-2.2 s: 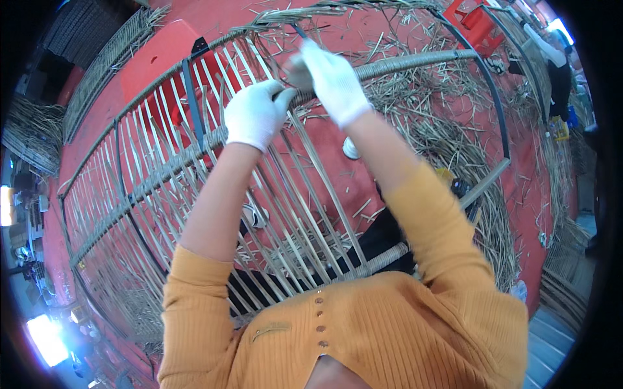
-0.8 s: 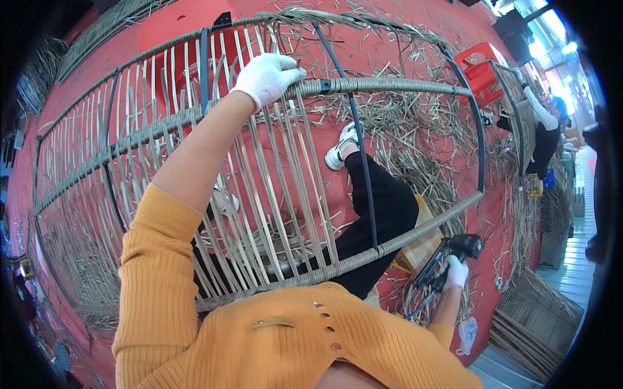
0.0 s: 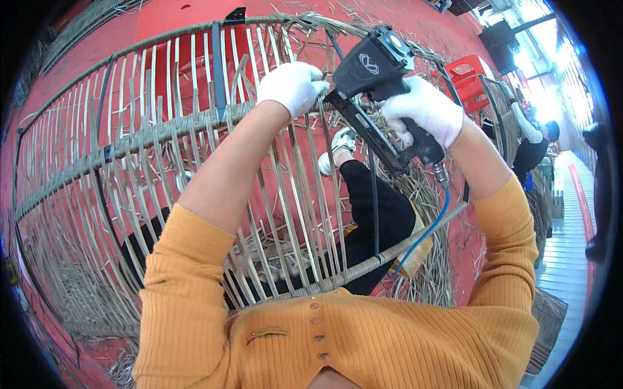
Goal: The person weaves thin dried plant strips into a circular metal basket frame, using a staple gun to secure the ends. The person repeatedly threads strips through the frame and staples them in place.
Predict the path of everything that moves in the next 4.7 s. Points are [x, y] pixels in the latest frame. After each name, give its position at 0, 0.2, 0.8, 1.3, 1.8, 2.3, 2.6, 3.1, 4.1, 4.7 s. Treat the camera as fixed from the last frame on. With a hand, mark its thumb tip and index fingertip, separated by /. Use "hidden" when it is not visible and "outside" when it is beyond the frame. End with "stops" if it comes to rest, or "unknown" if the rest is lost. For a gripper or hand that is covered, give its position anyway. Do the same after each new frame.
black pneumatic staple gun: [380, 92] [380, 93] [448, 266] [417, 240] stops
partly woven metal frame: [282, 109] [280, 108] [291, 97] [310, 106] [288, 129] [292, 137] [284, 140] [279, 144] [262, 152] [279, 143]
bunch of long dried weaving strips: [336, 26] [336, 26] [336, 26] [336, 26] [323, 34] [392, 49] [377, 51] [367, 50] [363, 49] [373, 51]
thin dried plant strip: [335, 190] [334, 190] [313, 199] [317, 183] stops
left hand: [325, 85]/[317, 86] [324, 80]/[312, 83] [309, 84]/[291, 86] [311, 100]/[312, 93] [300, 34]/[292, 24] [302, 32]/[297, 25] [298, 21]/[295, 21] [289, 32]/[287, 25] [284, 23]/[273, 19] [293, 27]/[290, 21]
right hand: [390, 112]/[401, 123] [383, 114]/[387, 120] [440, 266]/[442, 263] [454, 232]/[458, 231] [345, 44]/[350, 25] [469, 46]/[475, 48] [353, 190]/[354, 191] [288, 34]/[285, 32] [286, 32]/[283, 30] [308, 190]/[308, 190]

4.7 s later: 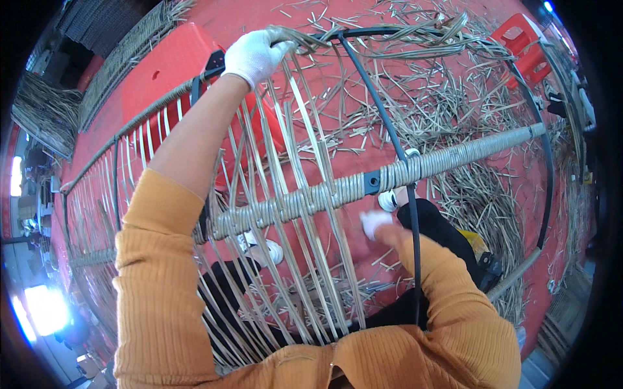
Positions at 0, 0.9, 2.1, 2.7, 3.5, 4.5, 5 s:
partly woven metal frame: [307, 200] [310, 211] [304, 216] [300, 220] [305, 173] [304, 177] [290, 164]
bunch of long dried weaving strips: [404, 44] [401, 42] hidden hidden [432, 39] stops
thin dried plant strip: hidden hidden [350, 224] [354, 251] [376, 291] [364, 278] [367, 268]
left hand: [285, 46]/[281, 38] [282, 47]/[280, 43] [368, 300]/[367, 295] [342, 172]/[348, 147] [322, 160]/[320, 151] [355, 159]/[338, 169] [332, 142]/[333, 150]
right hand: [365, 222]/[366, 220] [290, 50]/[284, 51] [418, 335]/[416, 330] [374, 330]/[366, 332] [348, 137]/[342, 147] [377, 182]/[386, 171] [328, 132]/[326, 121]

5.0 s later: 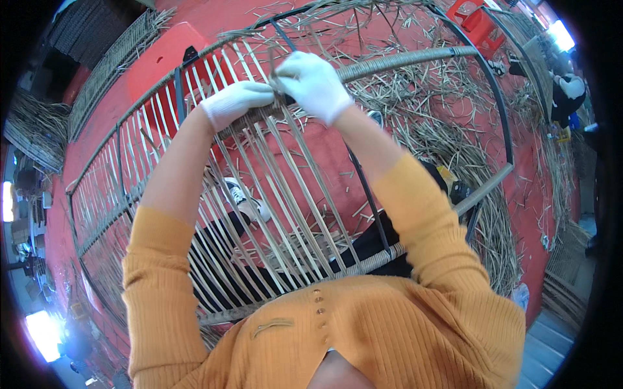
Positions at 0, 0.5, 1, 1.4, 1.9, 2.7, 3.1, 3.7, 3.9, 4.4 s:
black pneumatic staple gun: [459, 197] [458, 204] [480, 235] [432, 119] [347, 68] [492, 242] [448, 204] [457, 206] stops
partly woven metal frame: [253, 112] [254, 111] [253, 115] [258, 117] [253, 122] [248, 113] [244, 114] [250, 139] [259, 144] [277, 154]
bunch of long dried weaving strips: [350, 8] [350, 8] [350, 8] [350, 8] [350, 8] [350, 8] [350, 8] [350, 8] [339, 21] [350, 22]
thin dried plant strip: [319, 180] [317, 187] [326, 184] [333, 186] [343, 179] [315, 191] [313, 205] stops
left hand: [279, 90]/[283, 99] [267, 90]/[271, 95] [266, 85]/[264, 91] [274, 88]/[271, 94] [282, 85]/[278, 92] [247, 89]/[247, 78] [236, 110]/[229, 116] [228, 114]/[231, 115] [239, 52]/[244, 46] [252, 37]/[253, 35]
right hand: [274, 83]/[274, 78] [478, 211]/[488, 201] [477, 240]/[478, 235] [403, 160]/[404, 157] [316, 108]/[331, 113] [486, 250]/[488, 242] [481, 193]/[473, 189] [472, 201]/[481, 190] [375, 106]/[369, 96] [257, 24]/[267, 28]

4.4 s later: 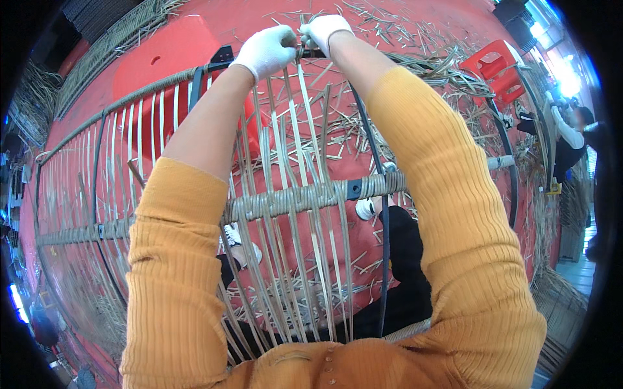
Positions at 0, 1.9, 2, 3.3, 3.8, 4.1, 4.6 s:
partly woven metal frame: [297, 198] [280, 194] [280, 194] [280, 194] [280, 194] [280, 194] [288, 178]
left hand: [296, 48]/[296, 46] outside outside [259, 388]/outside [250, 385]/outside [242, 381]/[241, 385] [284, 59]/[286, 53]
right hand: [301, 34]/[309, 42] [361, 375]/[362, 363] [359, 374]/[361, 363] [323, 370]/[326, 364] [328, 372]/[318, 365] [345, 366]/[340, 361] [330, 90]/[324, 85]

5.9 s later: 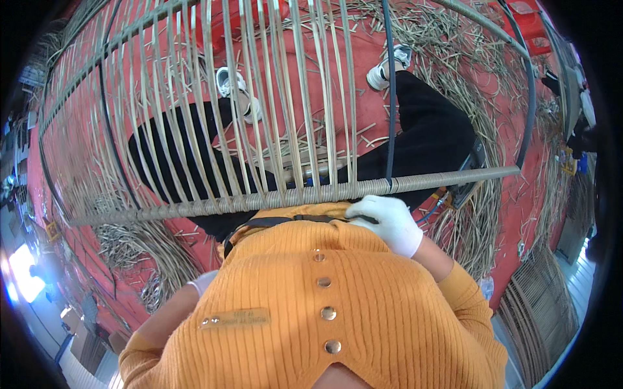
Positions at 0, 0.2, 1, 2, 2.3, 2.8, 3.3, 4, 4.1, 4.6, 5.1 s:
partly woven metal frame: [229, 49] [229, 49] [229, 49] [229, 49] [229, 49] [229, 49] [229, 49] [229, 49] [229, 49] [229, 49] [293, 29]
left hand: [226, 285]/[226, 287] [234, 292]/[237, 297] [230, 269]/[234, 275] [222, 245]/[224, 254] [224, 249]/[225, 258] [220, 256]/[222, 263] [238, 253]/[241, 257] [244, 246]/[245, 249] [243, 245]/[246, 248] [205, 232]/[207, 237] outside
right hand: [351, 225]/[351, 216] [335, 232]/[335, 214] [367, 233]/[372, 220] [369, 263]/[377, 254] [354, 271]/[354, 266] [383, 271]/[385, 273] [349, 231]/[343, 219] [364, 245]/[366, 226] [364, 244]/[366, 227] [399, 171]/[388, 162] outside

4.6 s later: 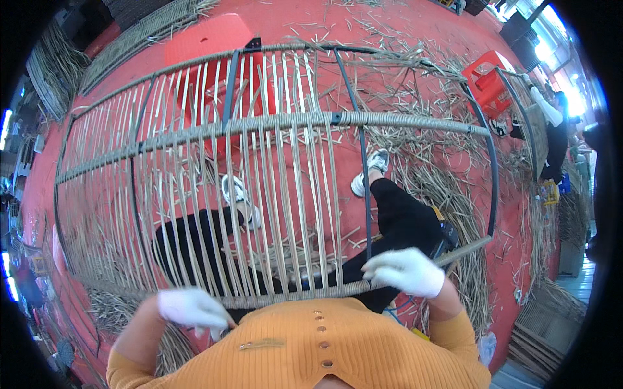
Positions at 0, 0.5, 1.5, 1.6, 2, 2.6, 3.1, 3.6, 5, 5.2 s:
partly woven metal frame: [294, 121] [291, 143] [297, 160] [298, 159] [294, 163] [294, 161] [294, 160] [265, 150] [301, 112] [297, 110]
bunch of long dried weaving strips: hidden [390, 59] [388, 62] [386, 61] [391, 56] [401, 56] [378, 55] [369, 51] hidden hidden
left hand: [224, 320]/[223, 324] [297, 49]/[298, 47] [309, 52]/[305, 52] [307, 54]/[304, 52] [308, 53]/[308, 45] [309, 49]/[306, 42] [308, 50]/[312, 49] [294, 45]/[295, 46] [347, 113]/[340, 101] [318, 103]/[316, 94]
right hand: [375, 273]/[367, 267] [315, 68]/[311, 71] [306, 77]/[309, 77] [304, 67]/[305, 71] [310, 38]/[318, 41] [313, 33]/[323, 37] [389, 176]/[393, 191] [295, 66]/[295, 69] [345, 281]/[337, 286] [346, 281]/[336, 286]

